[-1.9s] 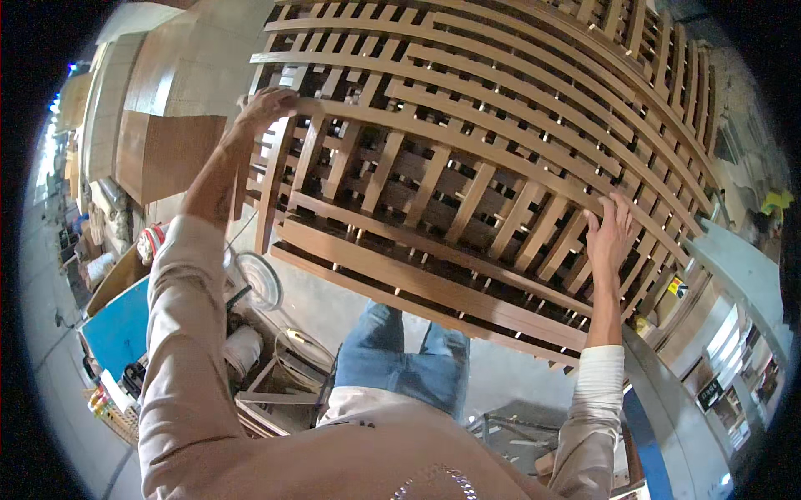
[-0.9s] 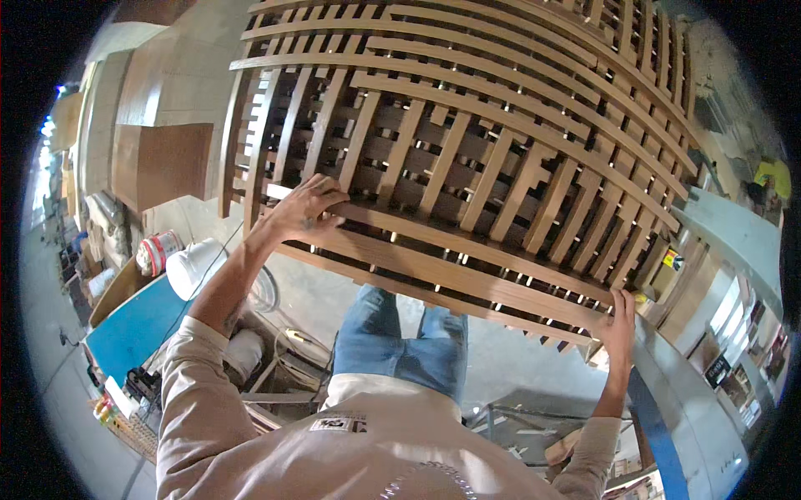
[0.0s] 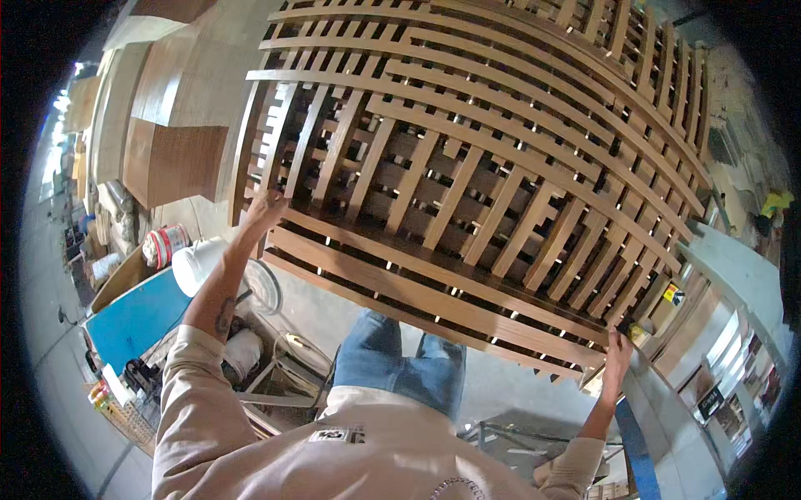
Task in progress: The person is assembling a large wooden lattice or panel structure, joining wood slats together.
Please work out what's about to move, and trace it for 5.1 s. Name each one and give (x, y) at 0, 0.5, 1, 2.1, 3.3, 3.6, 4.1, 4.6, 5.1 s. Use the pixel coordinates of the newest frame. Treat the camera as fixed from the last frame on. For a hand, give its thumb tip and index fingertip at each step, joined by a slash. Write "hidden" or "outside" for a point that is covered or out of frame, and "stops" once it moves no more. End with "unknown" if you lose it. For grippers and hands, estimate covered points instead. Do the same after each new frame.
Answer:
long brown wooden slat: (541, 169) (541, 169) (552, 179) (418, 323) (418, 329) stops
long brown wooden slat: (416, 96) (416, 96) (416, 96) (416, 96) (416, 96) (418, 95) (405, 151) (423, 304) (430, 301)
left hand: (288, 200)/(285, 203) (342, 134)/(325, 120) (370, 107)/(359, 112) (274, 253)/(267, 252) (251, 204)/(244, 200) (338, 91)/(335, 69) (336, 151)/(343, 125) (325, 281)/(331, 250) (277, 235)/(279, 224)
right hand: (615, 332)/(619, 333) (651, 283)/(664, 284) (682, 256)/(679, 256) (591, 376)/(597, 375) (620, 338)/(626, 334) (572, 179)/(586, 155) (576, 228)/(585, 198) (599, 381)/(606, 356) (599, 368)/(611, 354)

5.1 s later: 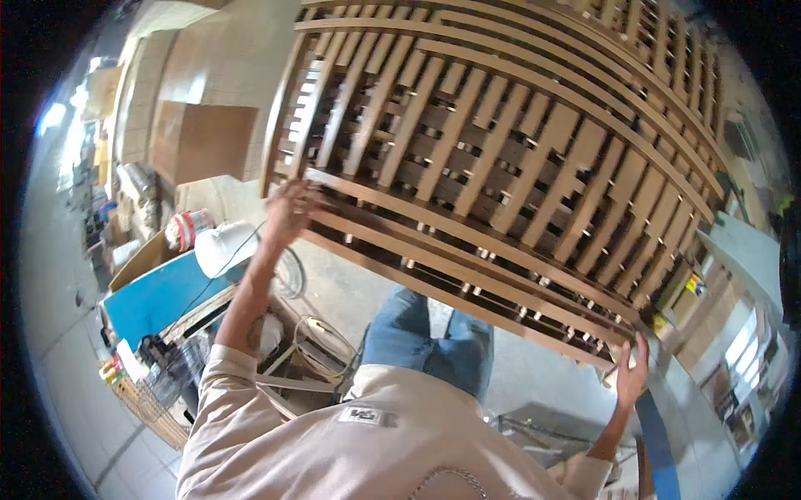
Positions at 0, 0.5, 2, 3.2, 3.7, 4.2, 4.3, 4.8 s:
long brown wooden slat: (457, 264) (467, 275) (466, 285) (464, 287) (455, 282) stops
long brown wooden slat: (582, 102) (582, 102) (582, 102) (582, 102) (582, 102) (582, 102) (566, 95) (459, 186)
left hand: (303, 200)/(304, 191) (282, 213)/(285, 198) (282, 206)/(290, 205) (275, 188)/(299, 195) (282, 188)/(301, 193) (357, 89)/(349, 73) (405, 68)/(398, 41) (324, 139)/(330, 124)
right hand: (625, 343)/(636, 329) (625, 351)/(628, 344) (624, 344)/(624, 340) (637, 337)/(619, 325) (639, 337)/(624, 323) (660, 201)/(674, 186) (653, 168)/(665, 146) (593, 254)/(600, 235)

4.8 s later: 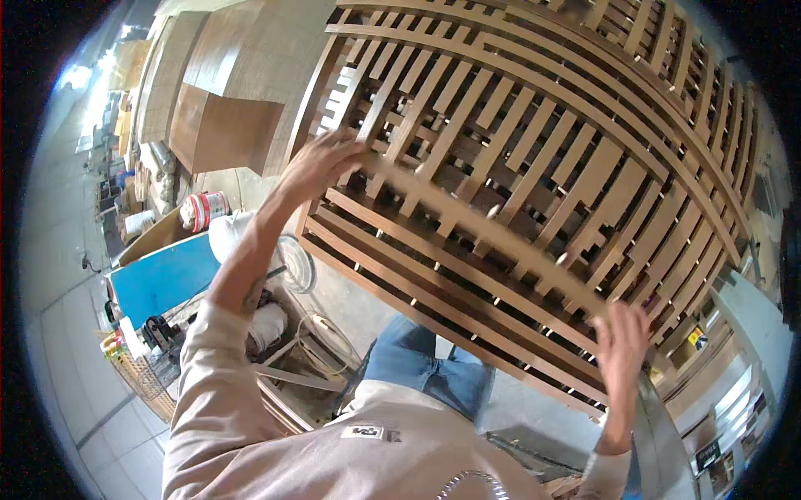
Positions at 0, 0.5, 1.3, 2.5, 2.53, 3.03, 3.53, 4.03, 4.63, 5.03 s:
long brown wooden slat: (488, 230) (471, 296) (491, 324) (461, 299) stops
long brown wooden slat: (494, 61) (494, 61) (494, 61) (489, 146) (494, 158) (455, 263) (453, 266) (460, 258) (471, 273) (515, 295)
left hand: (356, 161)/(365, 145) (313, 216)/(322, 194) (299, 199)/(312, 197) (295, 186)/(313, 178) (299, 174)/(317, 164) (317, 169)/(319, 167) (320, 162)/(315, 169) (322, 162)/(311, 172) (320, 175)/(333, 166) (307, 172)/(321, 182)
right hand: (606, 321)/(616, 304) (568, 361)/(573, 351) (626, 398)/(621, 395) (606, 278)/(615, 261) (612, 303)/(623, 285) (582, 370)/(595, 352) (569, 374)/(586, 341) (582, 351)/(582, 330) (598, 356)/(605, 344) (642, 378)/(642, 368)

